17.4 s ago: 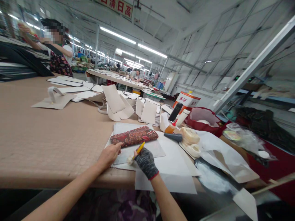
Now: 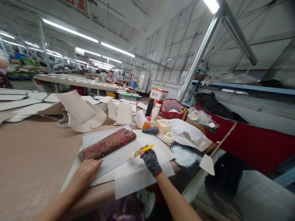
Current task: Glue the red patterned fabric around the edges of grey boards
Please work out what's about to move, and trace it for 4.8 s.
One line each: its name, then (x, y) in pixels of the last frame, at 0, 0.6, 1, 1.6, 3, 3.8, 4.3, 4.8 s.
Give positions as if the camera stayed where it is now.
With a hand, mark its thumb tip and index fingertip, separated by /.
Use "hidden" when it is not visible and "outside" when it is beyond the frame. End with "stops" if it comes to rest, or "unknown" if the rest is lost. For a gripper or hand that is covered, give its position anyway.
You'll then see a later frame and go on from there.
yellow-handled glue brush: (142, 151) (154, 142) (132, 153) (118, 157) (152, 140) (169, 134) (178, 131) (196, 151)
left hand: (100, 165)/(103, 162) (98, 166)/(101, 163) (97, 166)/(101, 161) (92, 162)/(97, 158) (95, 173)/(96, 175) (92, 152)/(94, 152) unknown
right hand: (139, 149)/(140, 151) (148, 140)/(151, 143) (129, 152)/(131, 153) (110, 160)/(114, 161) (148, 140)/(149, 140) unknown

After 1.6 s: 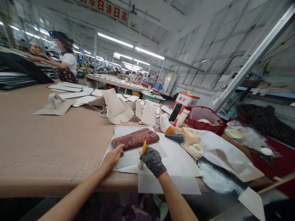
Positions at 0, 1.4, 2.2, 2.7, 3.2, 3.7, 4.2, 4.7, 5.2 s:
yellow-handled glue brush: (143, 152) (177, 145) (198, 144) (210, 144) (236, 175) (179, 154) (176, 150) (150, 153) (130, 155)
left hand: (122, 149)/(125, 147) (123, 159)/(124, 161) (122, 141)/(123, 142) unknown
right hand: (137, 152)/(140, 154) (173, 144)/(173, 145) unknown

